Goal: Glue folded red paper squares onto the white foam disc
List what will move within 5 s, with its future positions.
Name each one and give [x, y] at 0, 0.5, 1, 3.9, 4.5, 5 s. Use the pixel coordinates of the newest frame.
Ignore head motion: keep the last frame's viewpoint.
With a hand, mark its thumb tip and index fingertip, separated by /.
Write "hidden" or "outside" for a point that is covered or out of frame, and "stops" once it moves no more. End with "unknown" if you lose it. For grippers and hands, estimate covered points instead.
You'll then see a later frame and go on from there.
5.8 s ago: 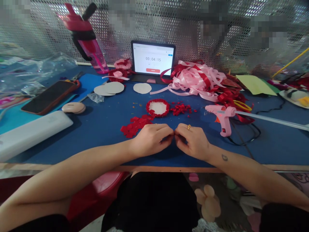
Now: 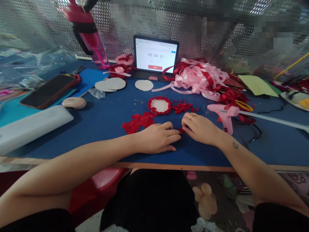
pink hot glue gun: [225, 115] [225, 115] [226, 114] [215, 113] [224, 115] [224, 116]
right hand: [184, 126]/[185, 128] [231, 140]/[238, 148] [219, 121]/[221, 125] [216, 123]/[237, 128] [217, 121]/[226, 129] [221, 135]/[223, 137]

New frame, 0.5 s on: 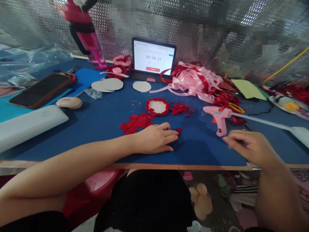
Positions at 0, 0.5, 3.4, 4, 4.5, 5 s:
pink hot glue gun: [220, 117] [220, 116] [210, 115] [218, 117] stops
right hand: [225, 141]/[231, 148] [214, 123]/[216, 127] [211, 124]/[230, 129] [212, 123]/[221, 130] [216, 136]/[218, 137] [184, 132]/[184, 133]

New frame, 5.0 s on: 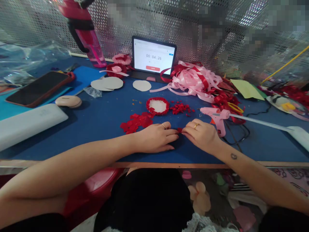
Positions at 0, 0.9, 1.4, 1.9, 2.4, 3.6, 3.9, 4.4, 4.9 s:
small folded red paper square: [180, 130] [174, 122] [174, 127] [172, 123] [172, 121] [174, 127] stops
left hand: [173, 148]/[177, 139] [170, 125]/[166, 124] [170, 131]/[172, 129] [169, 127]/[170, 126] [168, 125]/[169, 125] [171, 131]/[173, 130] stops
right hand: [184, 131]/[184, 132] [181, 126]/[181, 125] [181, 130]/[179, 129] [178, 126]/[175, 117] [174, 131]/[174, 129] [177, 127]/[175, 127] [177, 128]/[175, 127] [178, 130]/[176, 130] [178, 131]/[175, 132]

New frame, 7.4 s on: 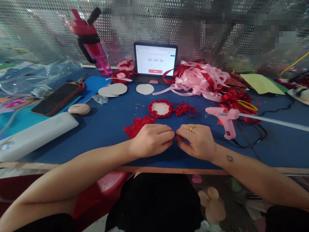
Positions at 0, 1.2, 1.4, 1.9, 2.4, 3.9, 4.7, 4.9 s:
left hand: [172, 136]/[171, 139] [171, 135]/[173, 136] [172, 135]/[173, 137] [171, 138]/[170, 142] [171, 138]/[170, 142] [170, 137]/[171, 141] [168, 120]/[166, 121] [163, 112]/[160, 113]
right hand: [179, 136]/[179, 138] [178, 135]/[180, 135] [179, 135]/[179, 135] [178, 138]/[179, 141] [177, 137]/[178, 141] [178, 136]/[179, 140] [179, 131]/[193, 138] [177, 147]/[194, 150]

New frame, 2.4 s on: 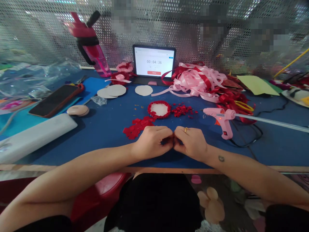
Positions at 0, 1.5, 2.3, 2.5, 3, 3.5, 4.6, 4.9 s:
small folded red paper square: [173, 136] [173, 135] hidden hidden hidden [173, 130] [188, 113] [186, 112]
left hand: [169, 139]/[169, 142] [169, 137]/[170, 141] [166, 121]/[165, 121] [161, 113]/[159, 113] [163, 116]/[161, 116] [170, 132]/[172, 132] [161, 112]/[160, 119] [151, 104]/[144, 120]
right hand: [176, 138]/[177, 141] [176, 136]/[178, 140] [177, 131]/[191, 138] [175, 147]/[192, 149] [177, 138]/[185, 140] [177, 131]/[177, 132] [189, 113]/[191, 114] [188, 112]/[189, 113]

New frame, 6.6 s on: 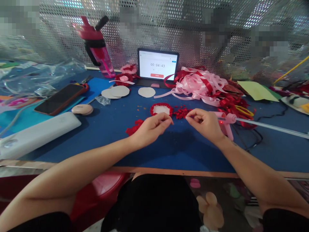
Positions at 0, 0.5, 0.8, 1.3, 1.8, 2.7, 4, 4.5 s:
small folded red paper square: [186, 117] [179, 126] [189, 115] [190, 113] hidden hidden hidden hidden
left hand: [171, 121]/[173, 126] [179, 132]/[178, 136] [181, 152]/[182, 158] [181, 157]/[181, 162] [180, 154]/[181, 158] [180, 148]/[185, 138] [161, 116]/[181, 112] [164, 114]/[168, 120]
right hand: [187, 118]/[188, 119] [181, 128]/[182, 129] [190, 115]/[191, 117] [192, 113]/[191, 113] [194, 114]/[190, 113] [219, 122]/[222, 140] [178, 136]/[178, 138] outside

